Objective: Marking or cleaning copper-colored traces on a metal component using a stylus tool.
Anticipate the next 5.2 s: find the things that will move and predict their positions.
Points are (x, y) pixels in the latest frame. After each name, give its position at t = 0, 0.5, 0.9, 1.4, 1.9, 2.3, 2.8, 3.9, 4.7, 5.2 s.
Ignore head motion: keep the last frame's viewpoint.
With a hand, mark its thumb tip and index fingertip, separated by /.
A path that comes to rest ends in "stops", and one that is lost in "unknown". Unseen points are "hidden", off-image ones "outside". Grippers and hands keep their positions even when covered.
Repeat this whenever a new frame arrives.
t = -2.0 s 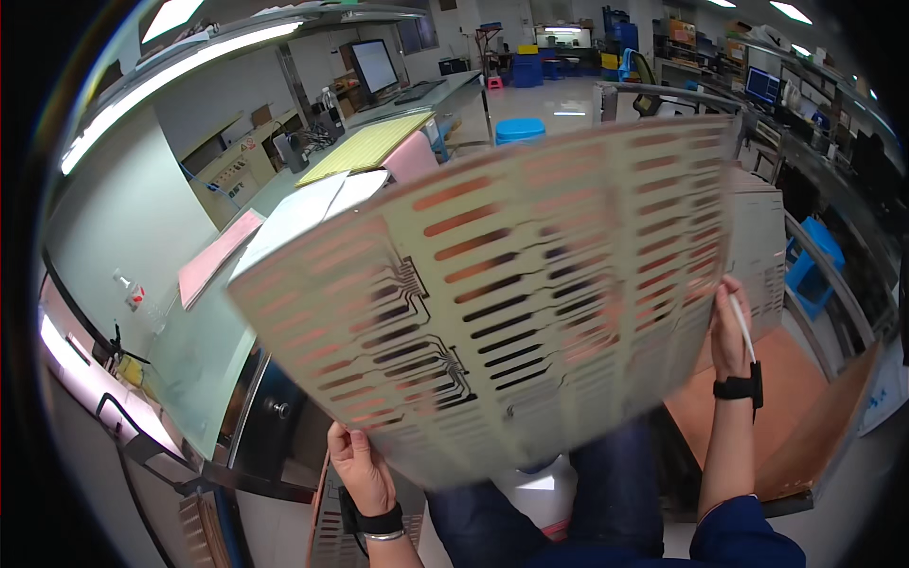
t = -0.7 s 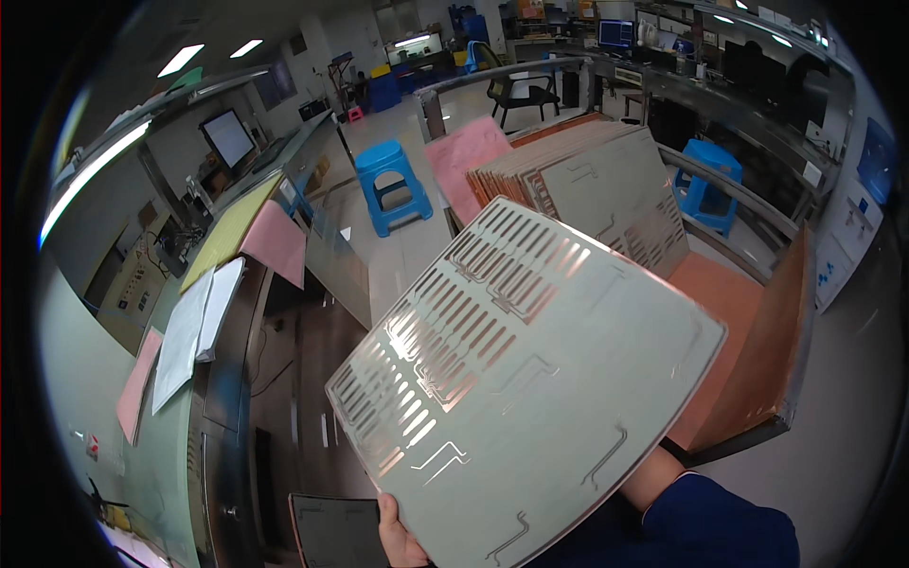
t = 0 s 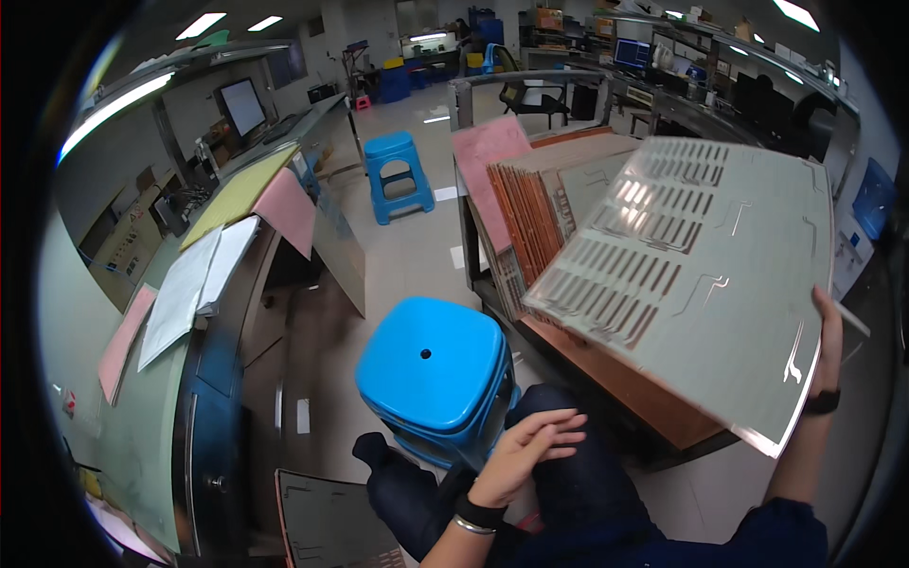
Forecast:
green circuit panel with copper traces: (703, 277) (693, 286) (636, 230) (601, 233) stops
green circuit panel with copper traces: (334, 523) (334, 523) (334, 523) (334, 523) outside outside outside outside outside outside
stack of green circuit panels: hidden hidden hidden (295, 555) (299, 550) (294, 542) (307, 552) (322, 548) outside outside
white stylus tool: (852, 319) hidden hidden hidden hidden (491, 367) hidden (327, 522) (352, 554) outside
left hand: (553, 425)/(568, 411) (471, 473)/(484, 464) (481, 479)/(491, 471) outside outside outside outside outside outside/(433, 567) outside
right hand: (814, 283)/(786, 276) (752, 244)/(748, 246) (650, 234)/(655, 231) (606, 270)/(616, 264) (486, 294)/(477, 281) (460, 353)/(443, 344) (397, 429)/(383, 430) (330, 520)/(298, 535) outside/(334, 567) outside

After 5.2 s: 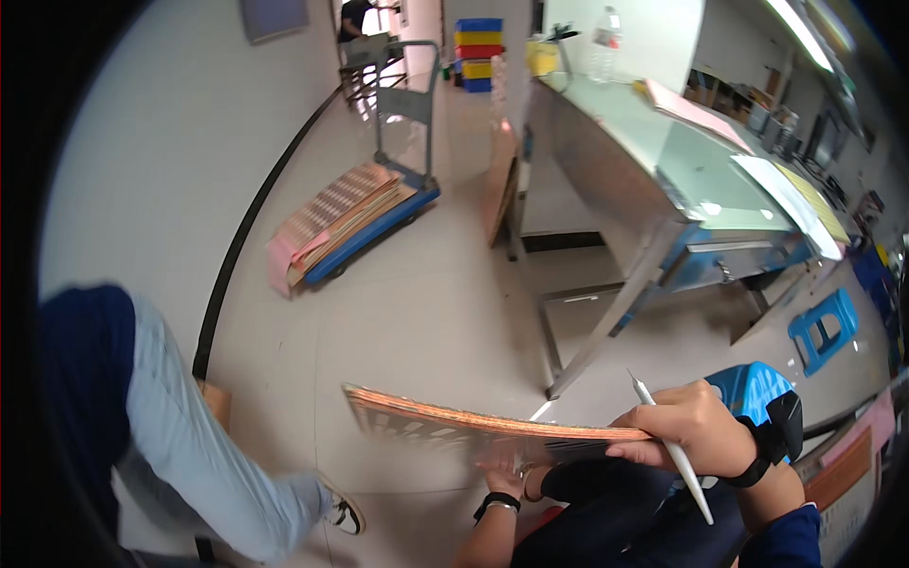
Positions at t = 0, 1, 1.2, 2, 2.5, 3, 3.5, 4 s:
green circuit panel with copper traces: (497, 433) (735, 459) (730, 457) (724, 440) (702, 455) (712, 461) (716, 466) (706, 459)
stack of green circuit panels: (497, 423) (740, 459) (735, 457) (729, 440) (708, 454) (716, 464) (700, 468) hidden
white stylus tool: (672, 447) (788, 528) (784, 516) (790, 487) (778, 498) (751, 544) (730, 558) (680, 552)
left hand: (474, 460)/(496, 449) (636, 413)/(633, 422) (651, 389)/(640, 402) (636, 417)/(626, 426) (598, 440)/(591, 446) (607, 423)/(600, 432) (606, 427)/(597, 429) (613, 431)/(605, 434)
right hand: (616, 452)/(624, 434) (788, 503)/(781, 500) (784, 494)/(775, 498) (786, 464)/(777, 460) (774, 478)/(765, 474) (768, 525)/(777, 517) (722, 529)/(724, 517) (668, 534)/(673, 532)

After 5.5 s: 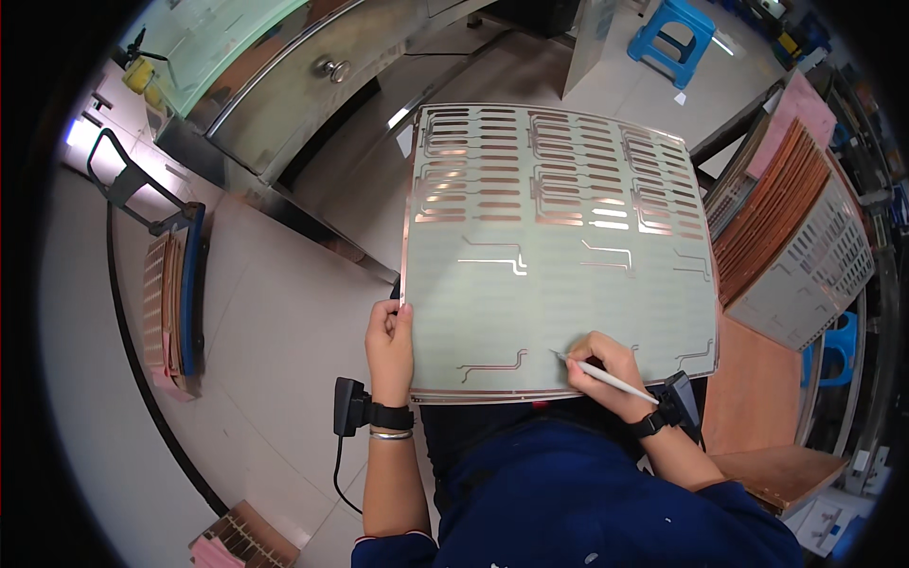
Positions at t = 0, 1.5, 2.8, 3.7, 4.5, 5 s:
green circuit panel with copper traces: (558, 248) (553, 247) (563, 253) hidden (582, 252) (587, 251)
white stylus tool: (608, 379) (590, 353) (739, 337) (669, 353) (657, 360) (655, 363)
right hand: (568, 367)/(577, 366) (542, 349)/(549, 346) (725, 301)/(721, 288) (650, 332)/(658, 318) (635, 341)/(641, 326) (638, 339)/(645, 328)

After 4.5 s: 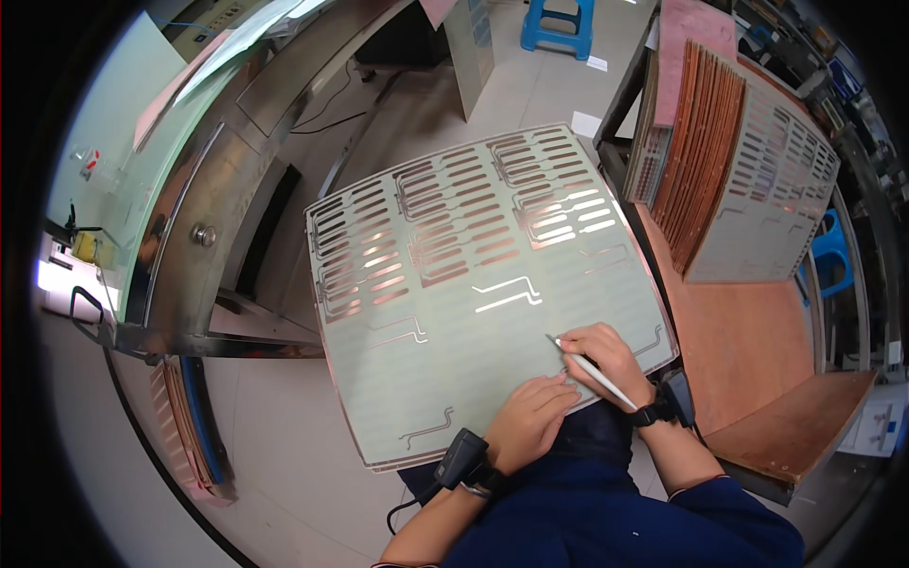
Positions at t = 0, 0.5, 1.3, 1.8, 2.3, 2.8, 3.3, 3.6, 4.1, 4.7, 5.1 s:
green circuit panel with copper traces: (483, 294) (486, 291) (484, 293) (480, 289) (476, 290) (456, 297) (479, 283) (482, 267) (526, 303) (502, 307) (471, 317)
white stylus tool: (596, 373) (595, 377) (606, 397) (661, 319) (628, 313) (678, 253) (720, 270) (743, 259) (726, 254) (709, 249) (657, 295)
left hand: (565, 408)/(578, 395) (563, 408)/(576, 396) (551, 417)/(569, 404) (333, 372)/(321, 351) (321, 340)/(321, 352) (300, 401)/(318, 408) (309, 395)/(326, 402) (285, 388)/(298, 398) (314, 352)/(304, 337) (312, 360)/(292, 332) (332, 411)/(325, 394)
right hand: (569, 360)/(567, 346) (571, 358)/(571, 347) (589, 377)/(592, 367) (661, 287)/(663, 265) (626, 294)/(629, 266) (660, 231)/(657, 212) (694, 231)/(681, 226) (719, 215)/(704, 207) (722, 189)/(700, 169) (696, 219)/(679, 203) (615, 270)/(599, 254)

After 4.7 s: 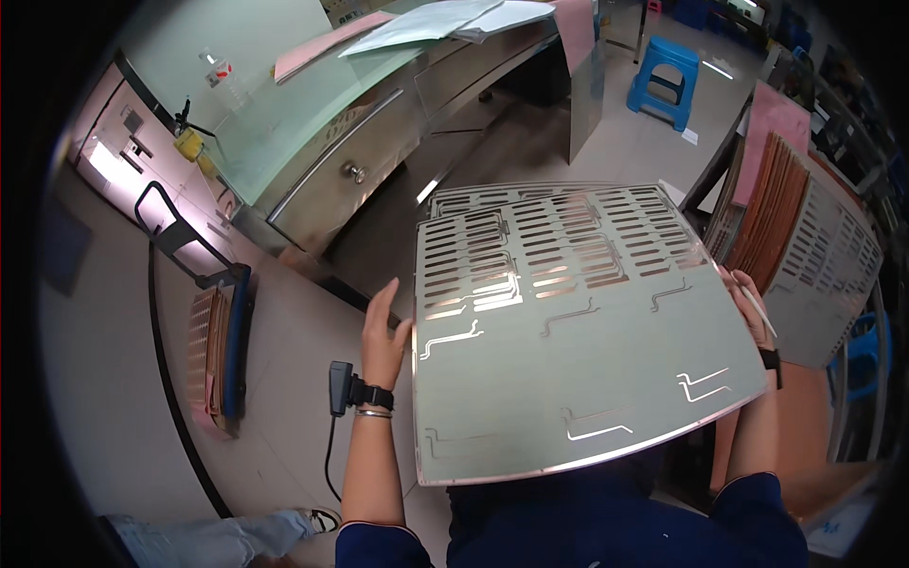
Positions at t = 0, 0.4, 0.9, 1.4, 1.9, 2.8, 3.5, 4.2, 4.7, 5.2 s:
green circuit panel with copper traces: (582, 324) (556, 323) (555, 324) (551, 322) (551, 322) (550, 323) (556, 324) (579, 320) (585, 319) (591, 315)
white stylus tool: (758, 312) (712, 337) (553, 411) (546, 417) (590, 415) (580, 422) (566, 404) (666, 398) (723, 390) (697, 396)
left hand: (404, 317)/(398, 285) (398, 372)/(396, 355) (425, 407)/(440, 398) (402, 533)/(384, 537) (423, 540)/(401, 538) (444, 451)/(464, 460) (447, 450)/(465, 458) (425, 450)/(442, 455) (376, 431)/(391, 453) (596, 410)/(615, 376)
right hand: (753, 285)/(742, 270) (684, 310)/(673, 295) (523, 409)/(518, 397) (520, 407)/(513, 401) (564, 409)/(554, 397) (559, 414)/(550, 400) (545, 394)/(536, 380) (532, 394)/(516, 376) (707, 356)/(705, 342) (682, 376)/(681, 362)

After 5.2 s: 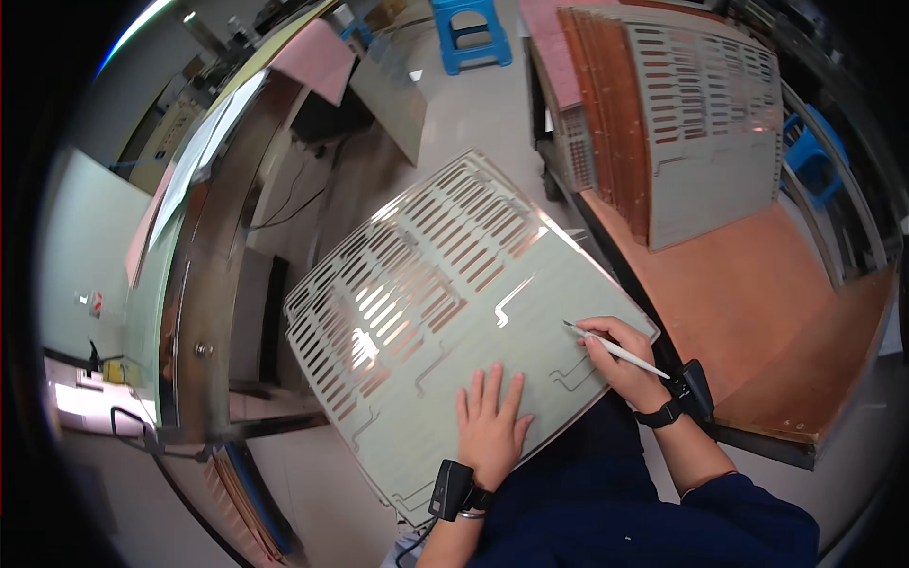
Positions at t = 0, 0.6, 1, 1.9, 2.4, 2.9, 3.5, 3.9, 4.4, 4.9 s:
green circuit panel with copper traces: (462, 334) (473, 326) (473, 325) (471, 323) (467, 323) (457, 329) (456, 339) (445, 329) (435, 285) (443, 291)
white stylus tool: (619, 351) (576, 365) (583, 371) (590, 365) (603, 351) (631, 339) (688, 343) (715, 356) (737, 364) (755, 339)
right hand: (587, 342)/(581, 325) (544, 360)/(551, 352) (544, 362)/(553, 358) (555, 344)/(565, 340) (565, 335)/(573, 333) (610, 302)/(603, 287) (666, 318)/(665, 324) (682, 316)/(669, 324) (715, 317)/(701, 315) (735, 287)/(692, 277)

